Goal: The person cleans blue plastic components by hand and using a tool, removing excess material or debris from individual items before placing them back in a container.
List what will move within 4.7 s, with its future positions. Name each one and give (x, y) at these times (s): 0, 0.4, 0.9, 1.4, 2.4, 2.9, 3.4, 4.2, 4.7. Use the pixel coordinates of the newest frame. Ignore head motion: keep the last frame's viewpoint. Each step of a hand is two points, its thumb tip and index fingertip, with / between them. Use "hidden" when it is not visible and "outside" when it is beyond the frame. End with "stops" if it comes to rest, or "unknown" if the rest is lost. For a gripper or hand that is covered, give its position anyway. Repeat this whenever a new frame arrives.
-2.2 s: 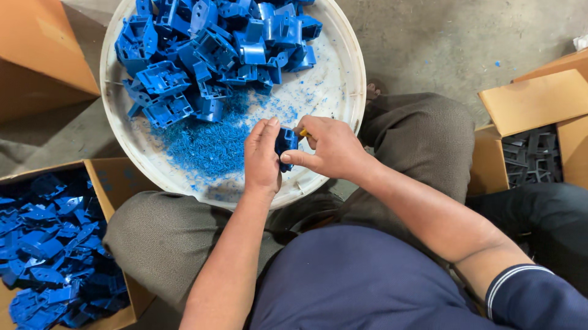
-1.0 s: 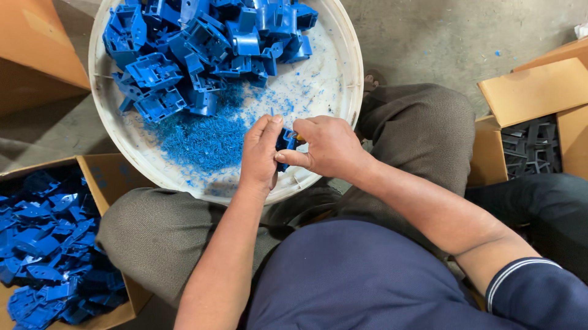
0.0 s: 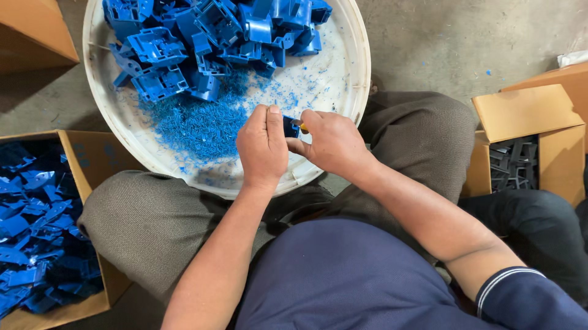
blue plastic housing: (290, 127) (289, 123) (281, 119) (282, 116) (286, 134) stops
left hand: (275, 107)/(277, 124) (272, 107)/(275, 122) (278, 115)/(272, 115) (283, 122)/(275, 116) (282, 110)/(282, 122) (283, 111)/(282, 122) (284, 108)/(282, 122) stops
right hand: (285, 144)/(309, 129) (286, 142)/(310, 139) (285, 143)/(307, 133) (286, 143)/(312, 138) (287, 165)/(304, 126) (283, 164)/(305, 130) stops

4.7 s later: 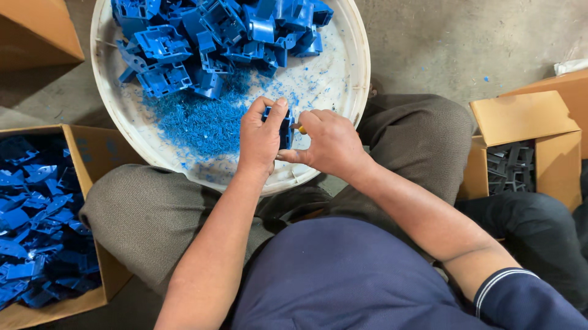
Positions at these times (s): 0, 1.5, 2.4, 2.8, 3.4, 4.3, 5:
blue plastic housing: (286, 128) (275, 117) (278, 114) (287, 130) (285, 131) (275, 118) (277, 121)
yellow utility knife: (302, 130) (305, 135) (304, 133) (303, 118) stops
left hand: (283, 101)/(281, 116) (255, 95)/(258, 104) (255, 98)/(261, 105) (277, 101)/(277, 111) (279, 99)/(276, 112) (263, 89)/(264, 105) (266, 90)/(264, 106)
right hand: (279, 159)/(303, 131) (282, 148)/(308, 143) (285, 136)/(309, 143) (307, 106)/(312, 109) (297, 118)/(306, 119) (281, 142)/(294, 120) (279, 149)/(295, 122)

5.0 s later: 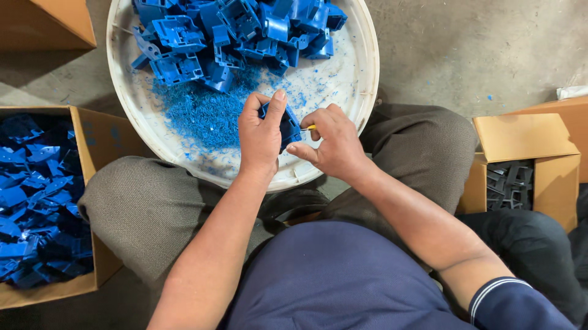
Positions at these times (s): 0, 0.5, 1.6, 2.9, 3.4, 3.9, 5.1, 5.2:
yellow utility knife: (311, 127) (309, 132) (308, 143) (308, 129) (300, 138) (307, 130) (306, 126) (303, 131)
right hand: (288, 152)/(305, 128) (285, 158)/(306, 131) (285, 161)/(313, 143) (313, 135)/(300, 132) (306, 144)/(306, 152) (313, 143)/(309, 133) (312, 138)/(313, 131) (310, 142)/(310, 134)

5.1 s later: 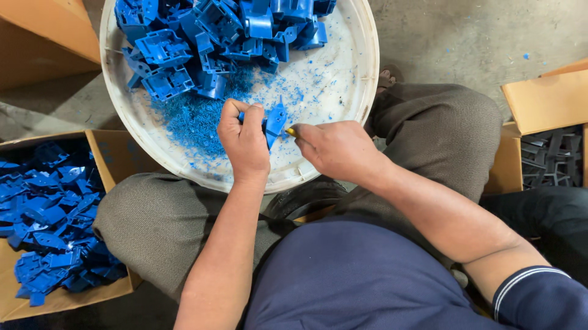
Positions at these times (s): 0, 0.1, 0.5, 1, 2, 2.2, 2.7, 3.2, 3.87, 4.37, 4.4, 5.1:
blue plastic housing: (273, 124) (274, 123) (271, 121) (274, 115) (274, 125) (275, 125) (275, 125) (273, 127) (260, 122) (258, 118) (265, 118) (275, 146)
yellow utility knife: (291, 132) (289, 138) (303, 133) (300, 112) (291, 136) (291, 143) (289, 146) (290, 142) (311, 141) (324, 120) (322, 118) (319, 144)
left hand: (257, 104)/(255, 121) (257, 103)/(255, 120) (255, 102)/(253, 117) (265, 108)/(256, 96) (264, 110)/(262, 115) (264, 110)/(262, 116) (262, 110)/(261, 117) (262, 113)/(261, 118) (257, 113)/(252, 120) (242, 109)/(244, 111) (243, 109)/(245, 109) (295, 173)/(278, 126)
right hand: (299, 143)/(300, 135) (296, 148)/(296, 139) (305, 142)/(309, 138) (304, 125)/(297, 126) (297, 150)/(302, 145) (297, 154)/(300, 146) (296, 158)/(299, 151) (297, 157)/(301, 148) (317, 149)/(324, 144) (320, 133)/(316, 130) (320, 133)/(313, 131) (325, 146)/(312, 140)

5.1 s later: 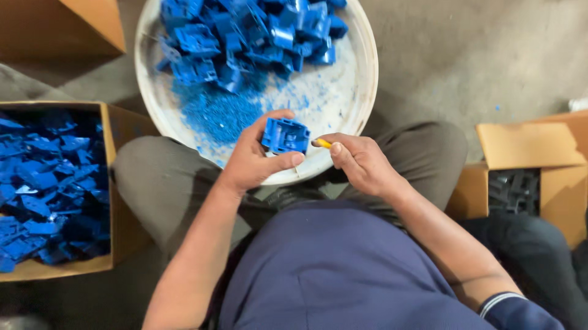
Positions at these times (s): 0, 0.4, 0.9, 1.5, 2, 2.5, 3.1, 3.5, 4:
blue plastic housing: (286, 137) (287, 154) (293, 160) (293, 155) (293, 152) (295, 155) stops
yellow utility knife: (324, 143) (307, 166) (305, 168) (305, 162) (307, 159) (308, 165) (307, 164) (307, 160) (308, 155)
left hand: (300, 163)/(291, 120) (304, 181)/(300, 146) (303, 185)/(303, 155) (312, 175)/(304, 148) (312, 170)/(304, 146) (313, 178)/(308, 151) (315, 174)/(307, 150) (321, 169)/(305, 146) (324, 165)/(303, 144)
right hand: (330, 145)/(317, 140) (315, 172)/(310, 160) (311, 173)/(312, 164) (316, 169)/(313, 158) (317, 164)/(314, 155) (317, 171)/(315, 162) (317, 169)/(315, 160) (321, 167)/(315, 157) (324, 165)/(313, 153)

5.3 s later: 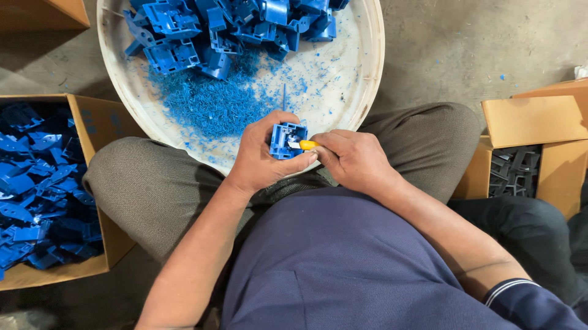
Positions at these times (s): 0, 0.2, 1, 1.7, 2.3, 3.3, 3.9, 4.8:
left hand: (314, 159)/(300, 130) (316, 154)/(299, 127) (304, 151)/(297, 125) (304, 154)/(300, 126) (316, 149)/(296, 124) (323, 150)/(298, 124) (322, 146)/(298, 122) (318, 150)/(299, 125)
right hand: (317, 150)/(314, 140) (317, 148)/(314, 138) (318, 144)/(321, 144) (315, 144)/(321, 147) (319, 140)/(309, 122) (316, 136)/(317, 145) (317, 140)/(312, 139) (319, 142)/(312, 131)

